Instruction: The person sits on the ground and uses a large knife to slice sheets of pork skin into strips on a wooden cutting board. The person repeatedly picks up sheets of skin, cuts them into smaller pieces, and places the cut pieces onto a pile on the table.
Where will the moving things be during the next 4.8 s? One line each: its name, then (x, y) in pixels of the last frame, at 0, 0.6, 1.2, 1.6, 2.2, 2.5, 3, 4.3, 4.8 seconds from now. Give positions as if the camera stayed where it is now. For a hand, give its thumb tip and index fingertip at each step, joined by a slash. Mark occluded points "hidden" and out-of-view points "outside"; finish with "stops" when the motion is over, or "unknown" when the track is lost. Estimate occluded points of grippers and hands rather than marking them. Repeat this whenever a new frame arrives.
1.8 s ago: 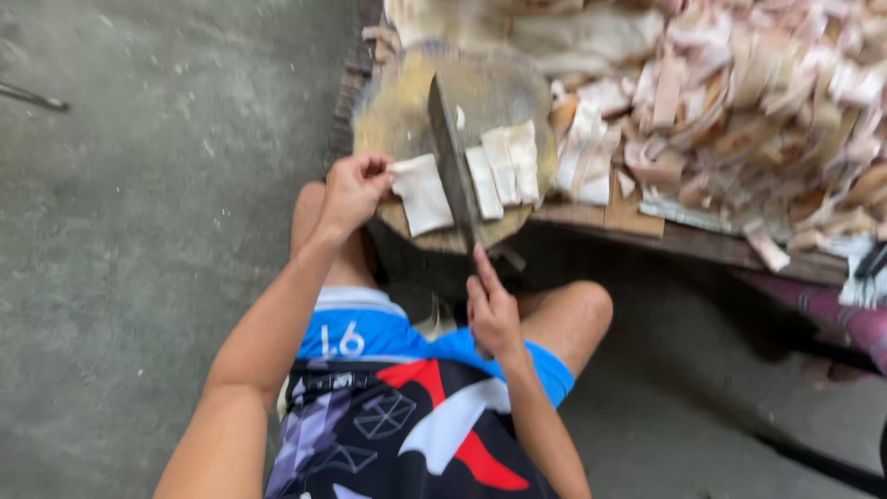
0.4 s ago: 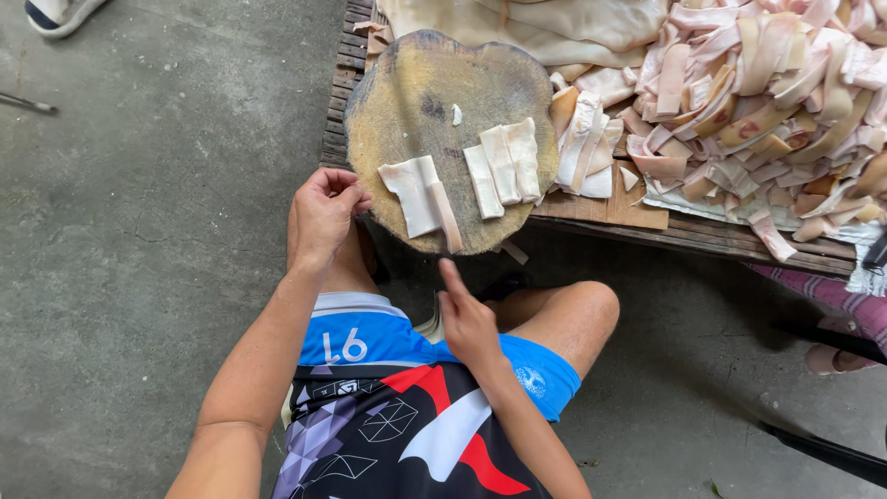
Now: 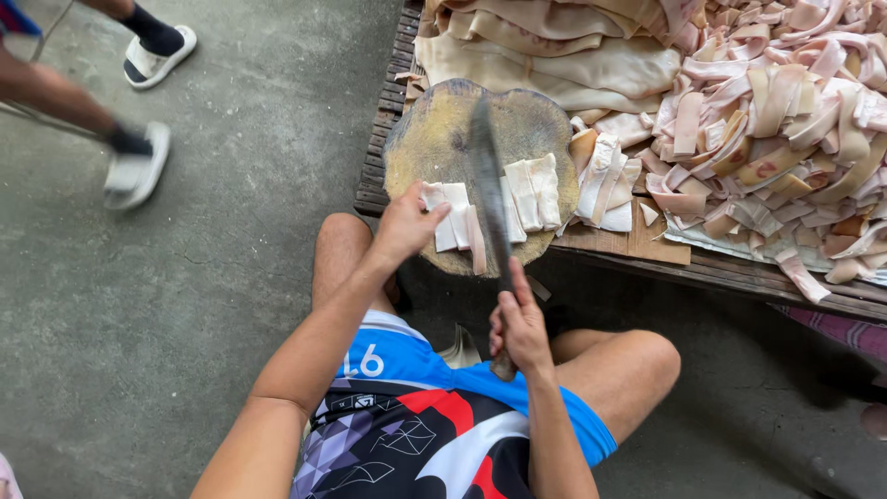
large machete-like knife: (493, 222) (628, 247) (654, 248) (689, 268) (685, 257) (688, 266) (699, 264) (669, 247) (547, 225)
small white pork skin piece and strips: (452, 218) (501, 192) (485, 181) (731, 106) hidden hidden hidden hidden hidden
bunch of pale pork skin strips: (604, 177) (604, 177) (604, 177) (604, 177) (607, 175) (677, 154) hidden hidden hidden
white rectangular pork skin sheet: hidden hidden hidden hidden hidden (598, 208) (571, 187) (520, 58) (445, 182)
left hand: (448, 208)/(429, 189) (540, 209)/(503, 151) (484, 177)/(501, 157) (751, 79)/(735, 75) (557, 210)/(583, 198) (637, 173)/(652, 161) (613, 182)/(608, 176) (541, 52)/(537, 45) (405, 187)/(389, 170)
right hand: (507, 297)/(519, 261) (598, 321)/(620, 297) (612, 331)/(635, 306) (639, 332)/(661, 313) (637, 324)/(658, 306) (641, 327)/(661, 309) (650, 325)/(669, 307) (633, 330)/(650, 299) (555, 292)/(562, 265)

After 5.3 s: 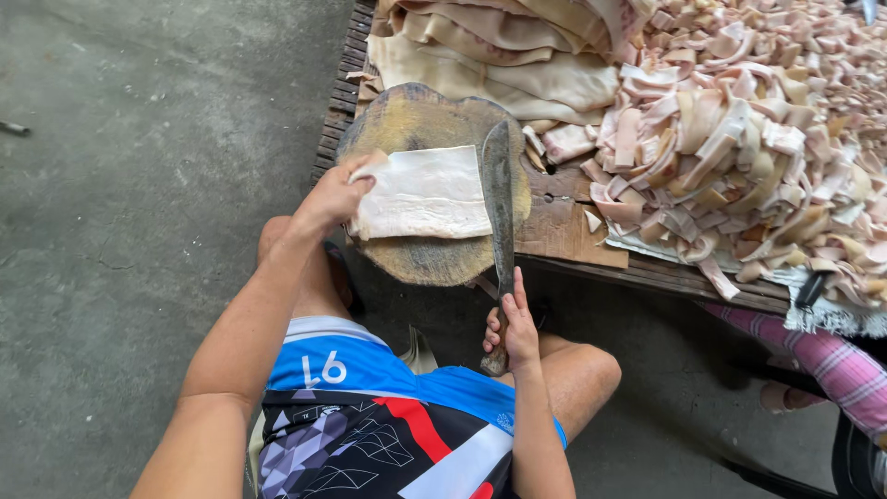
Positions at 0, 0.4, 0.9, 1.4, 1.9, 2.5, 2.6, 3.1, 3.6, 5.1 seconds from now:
large machete-like knife: (502, 236) (504, 229) (482, 202) (462, 236) (455, 206) (458, 209) (472, 211) (454, 208) (456, 209) (475, 225)
white rectangular pork skin sheet: (423, 194) (398, 214) (387, 222) (385, 220) (393, 206) (394, 205) (394, 207) (407, 212) (406, 209) (412, 216)
left hand: (375, 184)/(373, 166) (339, 213)/(347, 201) (325, 213)/(333, 196) (326, 204)/(333, 188) (348, 197)/(352, 180) (348, 197)/(354, 179) (350, 198)/(356, 181) (374, 199)/(378, 183) (369, 201)/(372, 182) (385, 203)/(385, 186)
right hand: (509, 297)/(519, 270) (502, 325)/(518, 290) (493, 314)/(508, 274) (473, 312)/(482, 278) (460, 298)/(471, 262) (465, 305)/(476, 271) (476, 304)/(488, 271) (463, 293)/(475, 258) (462, 304)/(475, 269) (475, 304)/(489, 270)

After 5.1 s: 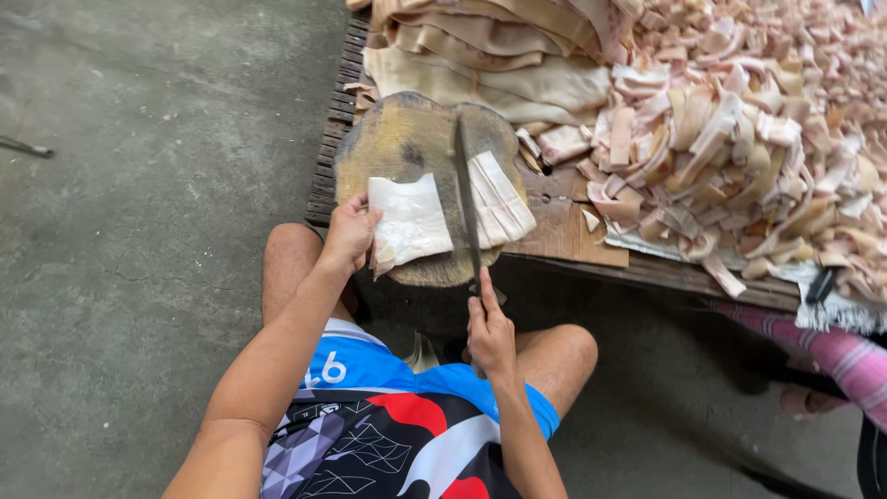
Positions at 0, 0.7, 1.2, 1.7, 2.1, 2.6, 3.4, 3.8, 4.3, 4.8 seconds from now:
large machete-like knife: (470, 225) (577, 185) (465, 207) (445, 187) (427, 215) (435, 200) (407, 209) (435, 232) (570, 292) (571, 285)
white rectangular pork skin sheet: (409, 220) (416, 218) (406, 217) (412, 217) (406, 223) (409, 213) (450, 203) (462, 210) (482, 230) (488, 225)
left hand: (382, 209)/(382, 192) (385, 219)/(379, 202) (385, 215)/(380, 199) (390, 221)/(380, 206) (391, 222)/(383, 207) (389, 233)/(386, 231) (387, 244)/(391, 243) (429, 232)/(422, 242) (490, 226)/(498, 189) (435, 270)/(505, 235)
right hand: (472, 302)/(485, 269) (517, 332)/(551, 299) (469, 302)/(481, 267) (461, 303)/(474, 262) (450, 308)/(463, 278) (443, 310)/(455, 274) (428, 305)/(435, 269) (440, 319)/(452, 286) (535, 357)/(538, 353) (537, 362)/(539, 358)

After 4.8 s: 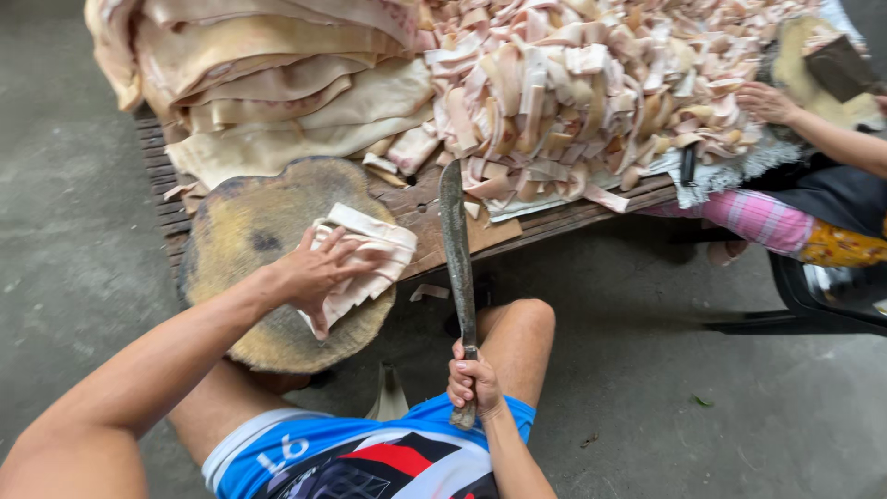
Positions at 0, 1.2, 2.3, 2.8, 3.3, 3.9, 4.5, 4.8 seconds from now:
large machete-like knife: (459, 277) (435, 293) (439, 301) (435, 284) (454, 279) (382, 262) (576, 173) (383, 270)
white rectangular pork skin sheet: (358, 263) (366, 238) hidden hidden hidden hidden hidden hidden
long pinkish pork skin sheet: hidden hidden (319, 8) outside (332, 129) (343, 293) (321, 290) (322, 284)
left hand: (328, 333)/(378, 263) (377, 245)/(379, 232) outside outside outside (278, 337)/(275, 316) (248, 331)/(241, 311) (251, 327)/(247, 309)
right hand: (459, 362)/(461, 356) (436, 357)/(439, 352) (438, 362)/(437, 357) (436, 339)/(432, 332) (466, 323)/(459, 312) (430, 354)/(429, 317) (479, 349)/(510, 314) (439, 343)/(432, 308)

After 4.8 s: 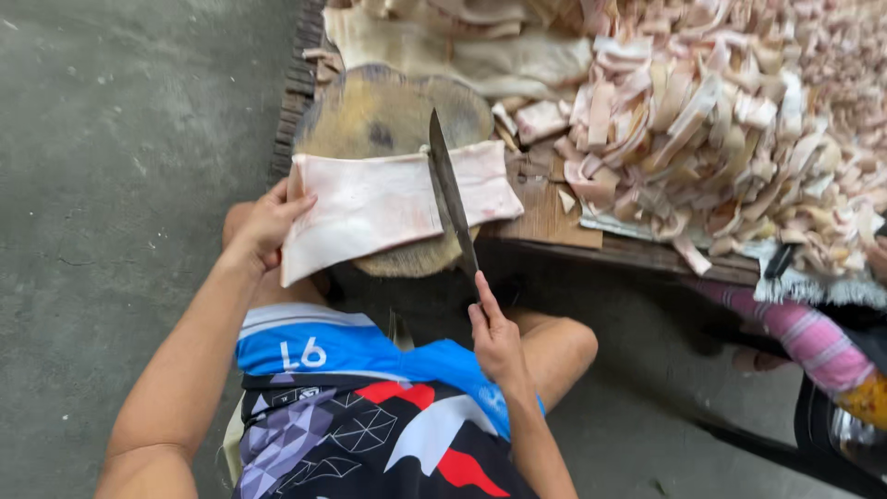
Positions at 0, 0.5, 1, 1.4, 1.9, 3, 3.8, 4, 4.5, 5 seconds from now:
large machete-like knife: (457, 219) (420, 207) (422, 213) (449, 201) (523, 168) (438, 169) (430, 201) (399, 208) (480, 178) (453, 189)
long pinkish pork skin sheet: (392, 205) (360, 226) (361, 222) (374, 226) (382, 216) (379, 228) (378, 224) (373, 220) (374, 221) (362, 223)
left hand: (314, 207)/(316, 192) (309, 207)/(311, 190) (312, 211)/(313, 195) (335, 210)/(341, 204) (328, 204)/(329, 189) (337, 209)/(341, 193) (347, 207)/(349, 198) (337, 205)/(342, 201) (334, 201)/(340, 197) (364, 186)/(362, 181)
right hand: (474, 312)/(483, 278) (433, 302)/(442, 267) (438, 308)/(447, 278) (449, 309)/(464, 273) (499, 324)/(532, 284) (456, 309)/(469, 265) (438, 311)/(453, 273) (412, 303)/(420, 264) (448, 318)/(466, 301) (455, 287)/(469, 253)

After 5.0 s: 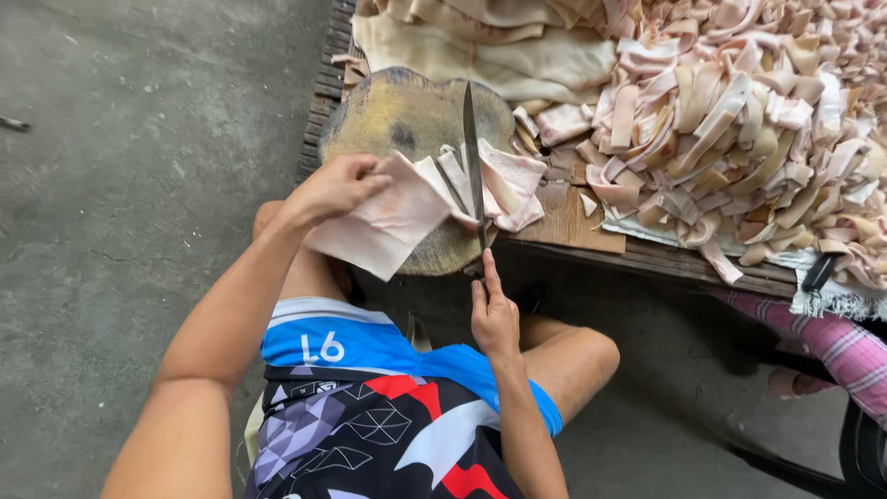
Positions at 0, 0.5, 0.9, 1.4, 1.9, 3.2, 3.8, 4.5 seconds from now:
large machete-like knife: (477, 187) (420, 191) (572, 134) (475, 183) (475, 162) (411, 202) (605, 145) (557, 259)
long pinkish pork skin sheet: (385, 218) (385, 211) (390, 204) (391, 214) (401, 210) (399, 212) (411, 204) (473, 207)
left hand: (389, 182)/(387, 177) (345, 208)/(337, 204) (343, 186)/(339, 183) (359, 195)/(354, 182) (365, 194)/(363, 185) (374, 195)/(374, 197) (346, 206)/(347, 207) (429, 233)/(510, 209)
right hand: (475, 285)/(490, 251) (444, 290)/(450, 252) (479, 308)/(512, 285) (473, 278)/(488, 246) (477, 325)/(504, 283) (429, 305)/(438, 268) (493, 323)/(531, 305) (526, 333)/(542, 307)

